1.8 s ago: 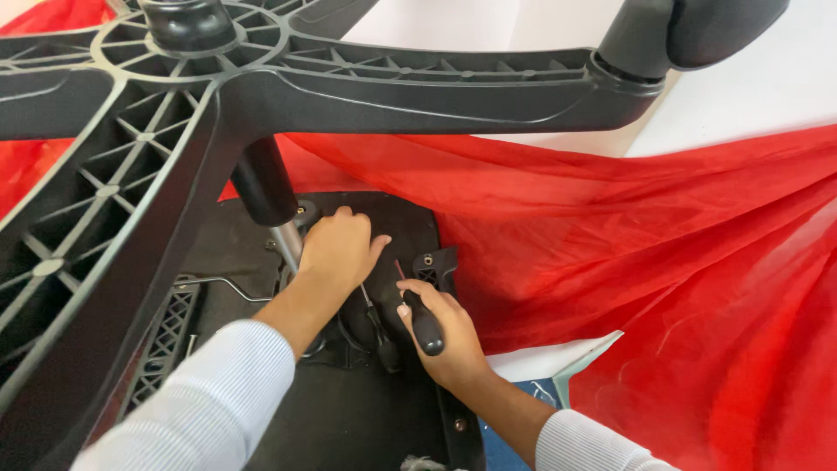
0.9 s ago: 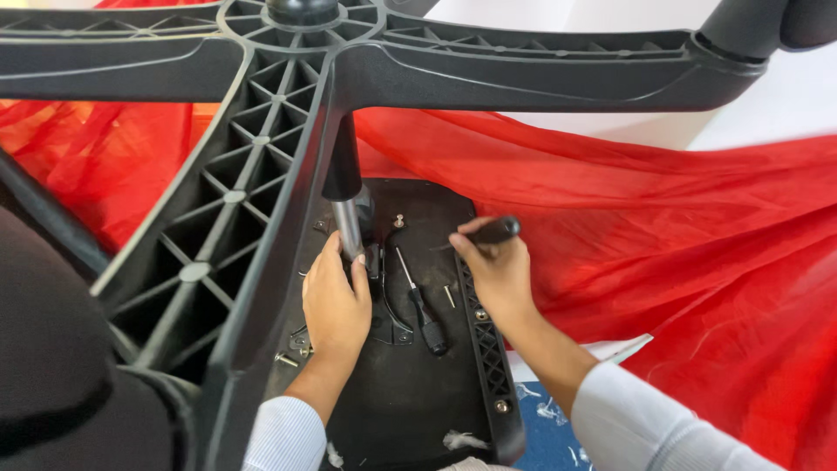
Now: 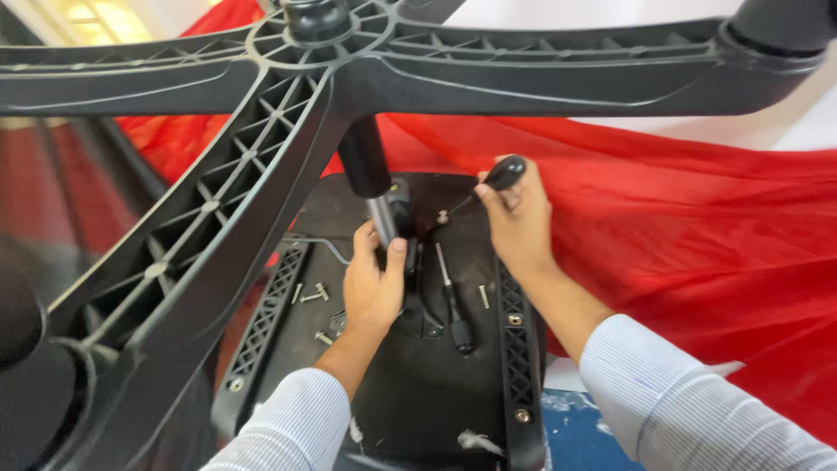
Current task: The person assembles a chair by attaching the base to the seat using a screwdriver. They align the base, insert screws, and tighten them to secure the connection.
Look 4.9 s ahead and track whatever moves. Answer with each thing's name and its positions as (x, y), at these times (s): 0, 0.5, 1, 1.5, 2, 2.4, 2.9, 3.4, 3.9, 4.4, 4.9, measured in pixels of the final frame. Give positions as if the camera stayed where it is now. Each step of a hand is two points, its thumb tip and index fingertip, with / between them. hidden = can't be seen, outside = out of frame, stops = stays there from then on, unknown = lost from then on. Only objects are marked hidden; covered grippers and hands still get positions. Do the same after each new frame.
black-handled screwdriver: (492, 183) (508, 187) (485, 187) (480, 194) (471, 181) (464, 175) (441, 168) (437, 172) (439, 169) (446, 172) (458, 178)
left hand: (400, 240)/(377, 220) (335, 243)/(309, 176) (338, 203)/(319, 122) (387, 165)/(367, 162) (386, 176)/(371, 156) (398, 201)/(378, 181) (405, 242)/(392, 236) stops
right hand: (481, 189)/(497, 164) (496, 191)/(511, 164) (475, 192)/(490, 166) (471, 197)/(487, 173) (464, 187)/(478, 160) (459, 185)/(484, 143) (432, 172)/(444, 149) (432, 179)/(435, 137) (443, 168)/(435, 131) (454, 165)/(447, 129) (467, 170)/(468, 132)

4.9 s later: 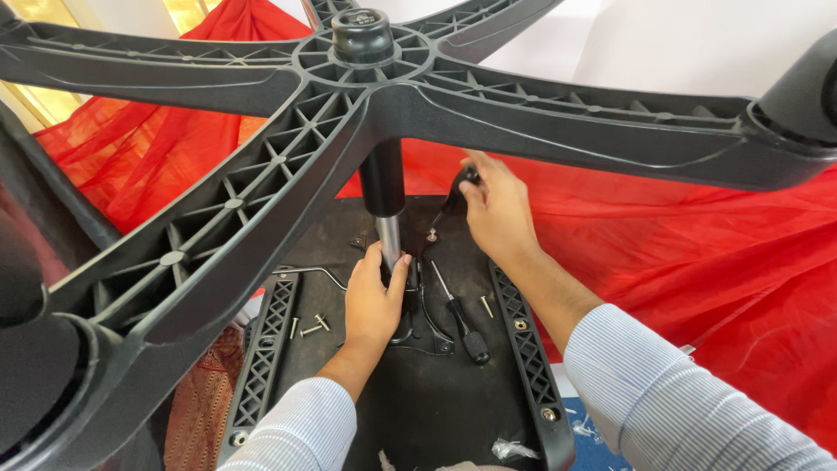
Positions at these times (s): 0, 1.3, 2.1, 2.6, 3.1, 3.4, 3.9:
black-handled screwdriver: (459, 190) (481, 289) (477, 295) stops
black-handled screwdriver: (459, 315) (459, 315) (473, 310) (496, 240) (461, 194) (456, 195) (449, 193)
left hand: (406, 258)/(392, 245) (410, 269)/(392, 241) (411, 269)/(392, 243) (406, 272)/(390, 242) (409, 273)/(390, 244) (410, 274)/(391, 245) (420, 268)/(400, 260)
right hand: (464, 182)/(464, 147) (479, 318)/(478, 299) (476, 339)/(484, 309) (488, 244)/(508, 216) (461, 198)/(466, 165) (456, 199)/(458, 165) (448, 190)/(449, 159)

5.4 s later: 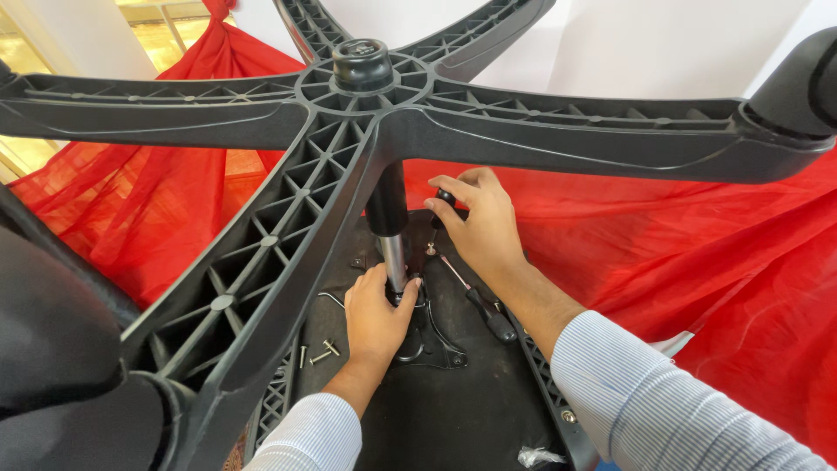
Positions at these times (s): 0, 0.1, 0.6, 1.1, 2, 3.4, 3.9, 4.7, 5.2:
black-handled screwdriver: (442, 207) (441, 207) (439, 214) (444, 211) (442, 207) (436, 209) (478, 193) (447, 195) (447, 192)
right hand: (434, 204)/(437, 182) (437, 203)/(433, 180) (430, 205)/(429, 190) (438, 203)/(437, 181) (446, 202)/(436, 170) (440, 209)/(433, 170) (498, 180)/(504, 164) (453, 184)/(452, 163) (453, 173)/(455, 170)

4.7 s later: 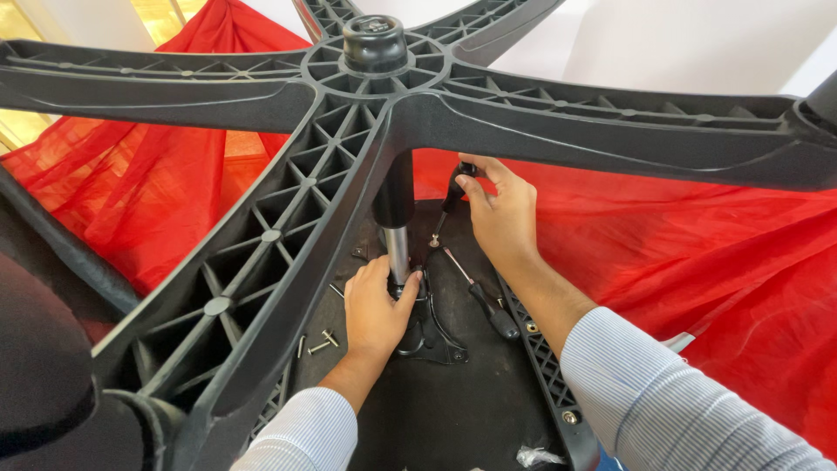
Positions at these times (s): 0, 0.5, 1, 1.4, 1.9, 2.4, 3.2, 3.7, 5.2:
left hand: (418, 275)/(401, 275) (419, 277)/(402, 275) (419, 276)/(403, 278) (419, 275)/(404, 273) (402, 261)/(405, 261) stops
right hand: (462, 178)/(462, 156) (463, 167)/(464, 164) (447, 180)/(454, 154) (441, 176)/(449, 148) (458, 177)/(450, 150) (451, 182)/(443, 152) (446, 181)/(443, 157) stops

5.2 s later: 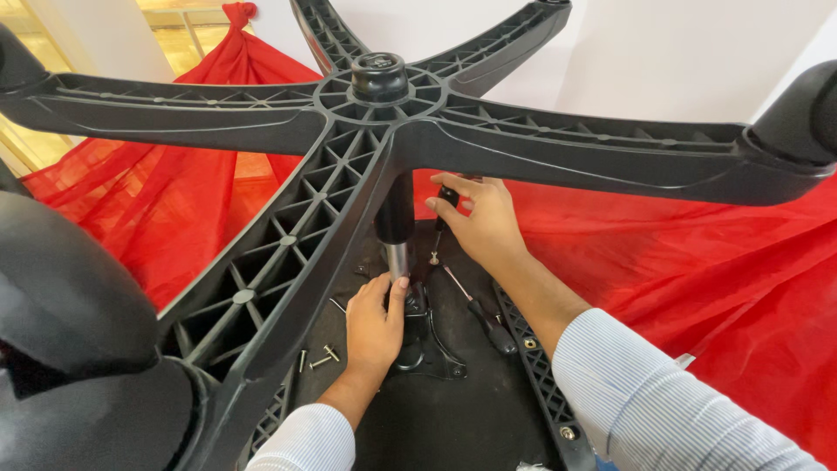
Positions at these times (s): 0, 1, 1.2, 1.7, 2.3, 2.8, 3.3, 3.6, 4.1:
black-handled screwdriver: (443, 211) (443, 212) (442, 213) (446, 211) (443, 210) (441, 210) (437, 213) (449, 204) (492, 274)
right hand: (436, 204)/(438, 179) (437, 203)/(433, 178) (445, 200)/(436, 175) (450, 200)/(441, 175) (447, 194)/(443, 167) (439, 197)/(432, 175) (428, 203)/(423, 182) (461, 190)/(458, 181) (460, 217)/(460, 221)

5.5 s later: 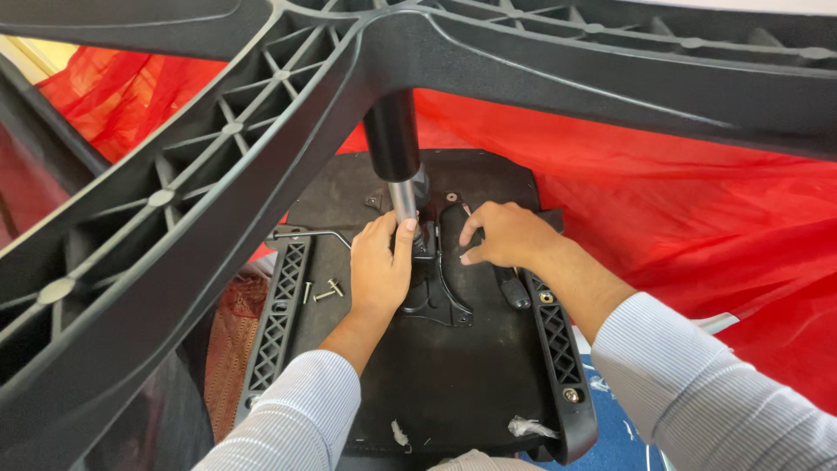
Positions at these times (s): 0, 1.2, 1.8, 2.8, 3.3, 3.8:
black-handled screwdriver: (523, 262) (521, 224) (588, 295) (578, 319) (573, 331) (578, 324)
small metal washer: (451, 198) (459, 194) (474, 284) stops
left hand: (412, 220)/(411, 217) (413, 220)/(408, 213) (398, 272)/(389, 238) (375, 311)/(371, 287) (300, 318)/(252, 300) (309, 319)/(261, 297)
right hand: (469, 264)/(470, 246) (462, 192)/(469, 192) (534, 247)/(531, 245) (530, 280)/(537, 266) (519, 287)/(533, 254) (521, 284)/(536, 254)

